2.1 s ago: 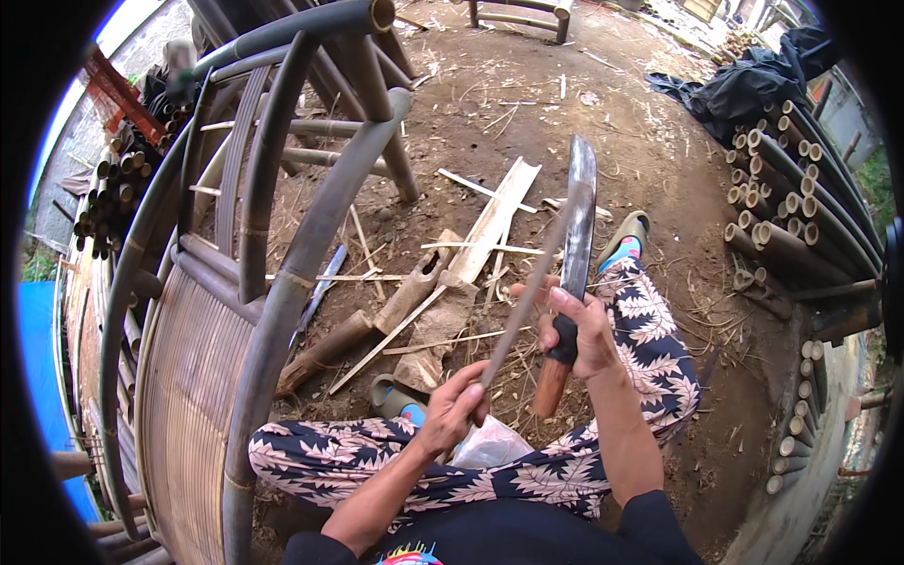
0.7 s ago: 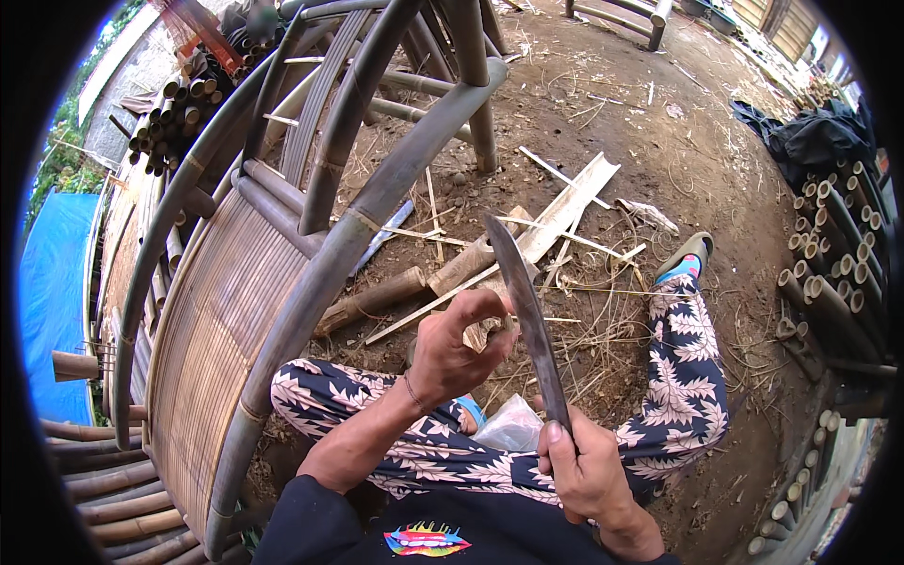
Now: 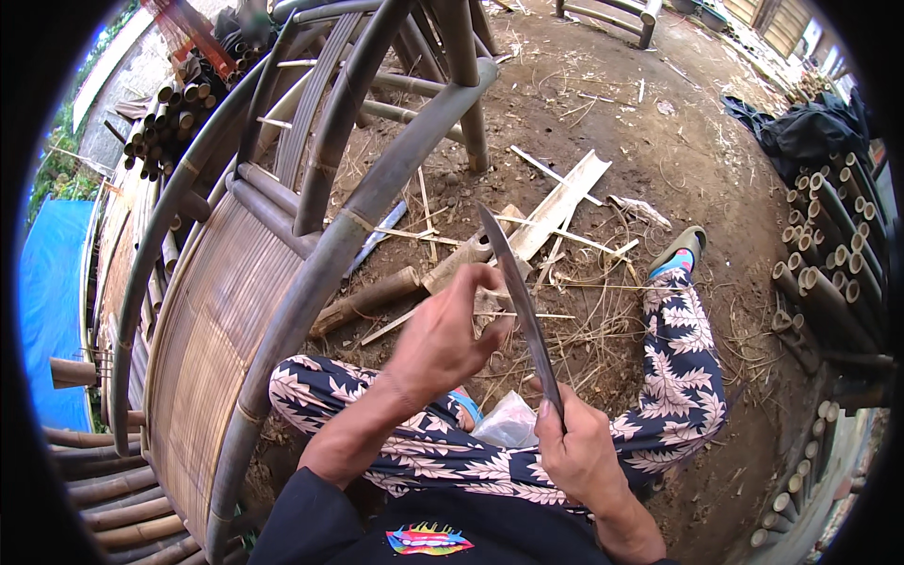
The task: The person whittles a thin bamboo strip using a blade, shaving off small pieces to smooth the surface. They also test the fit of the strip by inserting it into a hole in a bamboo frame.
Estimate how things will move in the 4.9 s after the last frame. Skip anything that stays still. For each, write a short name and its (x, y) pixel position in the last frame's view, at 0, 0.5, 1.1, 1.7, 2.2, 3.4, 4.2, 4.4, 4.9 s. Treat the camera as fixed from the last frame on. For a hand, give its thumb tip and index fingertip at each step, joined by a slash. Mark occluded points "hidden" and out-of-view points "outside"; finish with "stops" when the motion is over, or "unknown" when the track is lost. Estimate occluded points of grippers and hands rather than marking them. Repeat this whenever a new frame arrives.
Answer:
machete with wooden handle: (533, 336) (524, 325) (531, 267) (562, 231) (509, 317) (491, 307) (490, 298) (492, 302) (469, 310)
thin bamboo strip: (489, 304) (496, 278) (500, 251) (515, 239) (498, 249) (480, 263) stops
left hand: (494, 323)/(481, 282) (589, 192)/(550, 183) (519, 185)/(493, 252) (539, 168)/(526, 216) (480, 206)/(489, 238) (411, 279)/(433, 316) (411, 268)/(431, 308) stops
right hand: (545, 406)/(536, 385) (531, 376)/(527, 360) (545, 304)/(547, 306) (583, 257)/(588, 272) (524, 348)/(530, 358) (516, 343)/(519, 338) (504, 320)/(510, 323) (505, 326)/(508, 329) (505, 329)/(506, 329)

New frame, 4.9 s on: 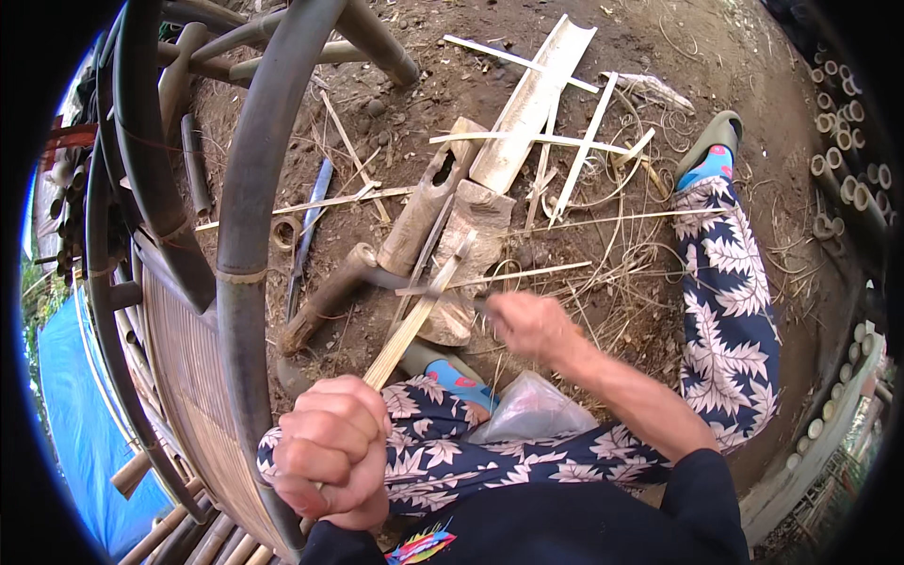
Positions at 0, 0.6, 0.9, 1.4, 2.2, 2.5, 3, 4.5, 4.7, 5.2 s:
machete with wooden handle: (445, 295) (508, 257) (567, 225) (495, 372) (493, 387) (664, 191) (604, 300) (505, 375) (538, 314) (544, 300)
thin bamboo strip: (398, 342) (386, 400) (444, 381) (499, 303) (511, 271) (551, 353) (421, 459) (492, 387) (492, 400) (490, 406)
left hand: (272, 490)/(346, 474) (306, 502)/(359, 450) (429, 461)/(443, 438) (470, 426)/(479, 427) (468, 430)/(482, 395) (467, 490)/(484, 463) (511, 394)/(489, 378) (472, 448)/(482, 402) (470, 465)/(476, 418) (473, 474)/(483, 466)
right hand: (499, 309)/(500, 308) (527, 273)/(537, 267) (587, 274)/(609, 244) (504, 401)/(550, 359) (511, 422)/(564, 378) (688, 242)/(697, 243) (556, 330)/(553, 355) (520, 421)/(570, 370) (566, 373)/(611, 328) (578, 351)/(618, 330)

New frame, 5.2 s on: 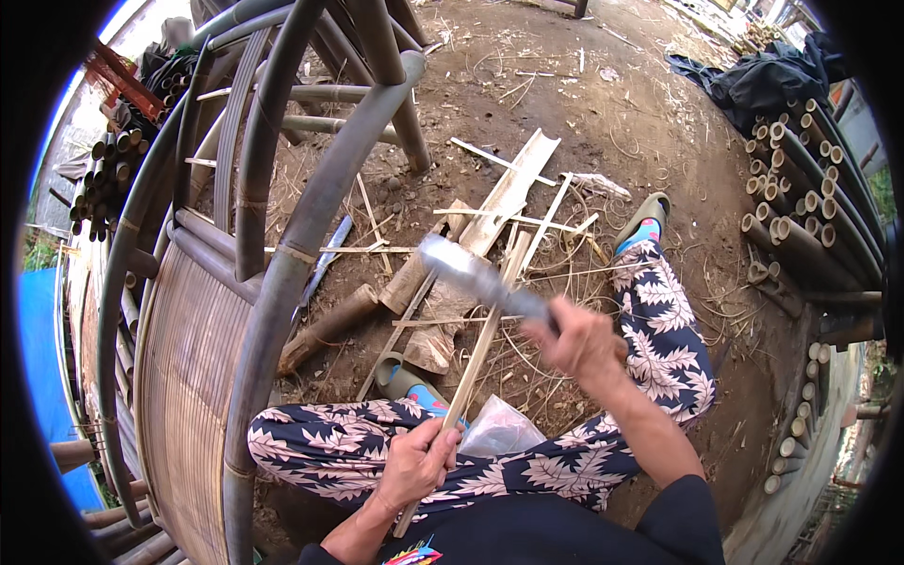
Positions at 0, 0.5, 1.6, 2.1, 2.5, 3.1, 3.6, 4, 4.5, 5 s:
machete with wooden handle: (508, 294) (560, 299) hidden hidden hidden (541, 325) (527, 334) (520, 316) (481, 344) (524, 260)
thin bamboo strip: (470, 374) (184, 175) (199, 120) (210, 128) (223, 112) hidden hidden hidden hidden hidden
thin bamboo strip: (404, 319) (404, 319) (404, 319) (404, 319) (404, 319) (404, 319) (416, 318) (391, 306) (462, 261) (479, 327)
left hand: (455, 434)/(463, 434) (205, 211)/(205, 189) (211, 123)/(195, 103) (217, 111)/(217, 93) (257, 104)/(222, 103) (360, 210)/(360, 212) (374, 380)/(374, 375) (366, 352)/(357, 351) (449, 362)/(457, 360) (448, 439)/(456, 423)
right hand: (532, 319)/(560, 322) (567, 298)/(562, 325) (537, 335)/(542, 357) (530, 337)/(540, 361) (530, 335)/(541, 360) (543, 335)/(542, 358) (528, 337)/(529, 358) (522, 337)/(533, 340) (487, 361)/(519, 348) (531, 275)/(560, 283)

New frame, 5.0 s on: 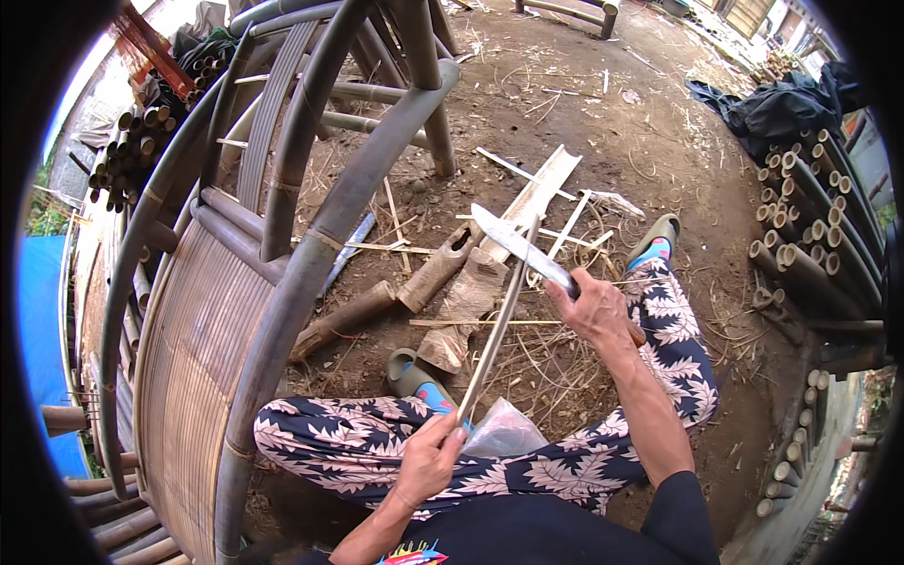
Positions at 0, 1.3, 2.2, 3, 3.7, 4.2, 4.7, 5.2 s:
machete with wooden handle: (547, 267) (593, 240) (489, 347) (494, 339) (594, 269) (555, 291) (542, 342) (527, 364)
thin bamboo strip: (499, 328) (396, 275) (490, 275) (492, 298) (552, 286) (481, 295) (485, 323) (479, 358)
left hand: (459, 433)/(469, 418) (434, 388)/(436, 371) (469, 366)/(475, 367) (474, 355)/(482, 332) (503, 377)/(513, 351) (497, 255)/(502, 214) (504, 337)/(481, 305) (507, 360)/(497, 329)
right hand: (552, 282)/(578, 292) (586, 247)/(582, 275) (499, 359)/(533, 351) (507, 356)/(538, 343) (574, 283)/(554, 283) (535, 315)/(537, 288) (561, 407)/(545, 390) (541, 431)/(532, 409)

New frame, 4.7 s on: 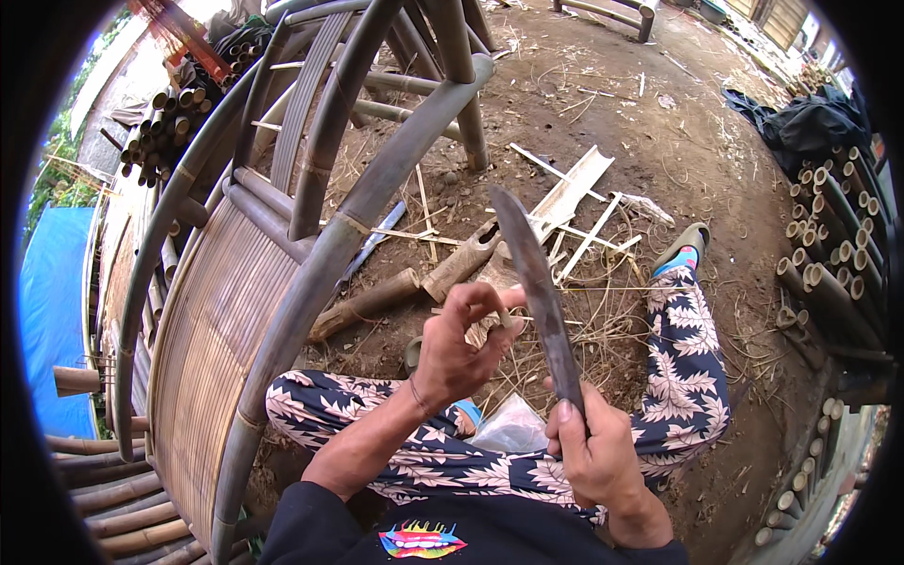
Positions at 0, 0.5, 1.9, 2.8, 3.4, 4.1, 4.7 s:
machete with wooden handle: (552, 336) (536, 357) (508, 286) (533, 281) (499, 313) (452, 319) (471, 320)
thin bamboo strip: (500, 314) (492, 350) (498, 280) (528, 247) (469, 258) stops
left hand: (516, 328)/(495, 294) (518, 352)/(508, 319) (515, 233)/(498, 282) (530, 204)/(533, 234) (389, 251)/(426, 283) (382, 260)/(420, 294) (383, 259)/(412, 297)
right hand: (566, 404)/(552, 385) (543, 426)/(538, 404) (525, 327)/(533, 331) (542, 307)/(546, 320) (511, 332)/(519, 341) (496, 328)/(499, 330) (496, 342)/(498, 339)

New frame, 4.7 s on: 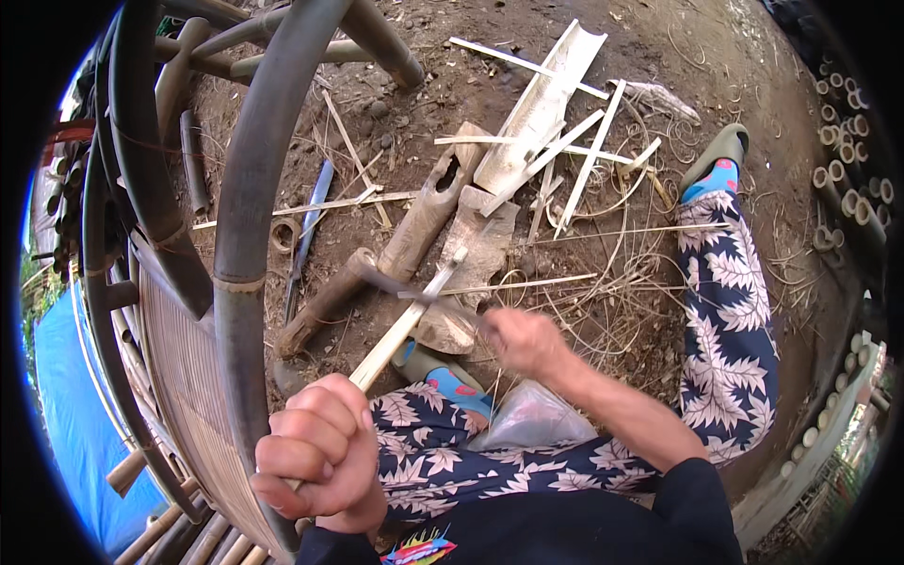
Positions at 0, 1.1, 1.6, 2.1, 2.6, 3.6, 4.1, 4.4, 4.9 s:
machete with wooden handle: (452, 307) (533, 298) (506, 370) (725, 185) (630, 273) (501, 380) (744, 249) (617, 281) (600, 322)
thin bamboo strip: (384, 350) (494, 355) (470, 331) (508, 383) (506, 428) (488, 365) (511, 373) (47, 285) (103, 166)
left hand: (249, 480)/(324, 470) (465, 458)/(475, 457) (444, 454)/(461, 425) (444, 504)/(460, 481) (493, 436)/(498, 385) (460, 434)/(482, 404) (413, 497)/(433, 468) (58, 305)/(56, 275) (108, 176)/(120, 166)
right hand: (491, 327)/(493, 323) (539, 339)/(582, 327) (536, 398)/(576, 365) (712, 228)/(703, 245) (582, 293)/(585, 325) (538, 404)/(580, 371) (741, 192)/(720, 216) (616, 268)/(615, 297) (594, 299)/(597, 321)

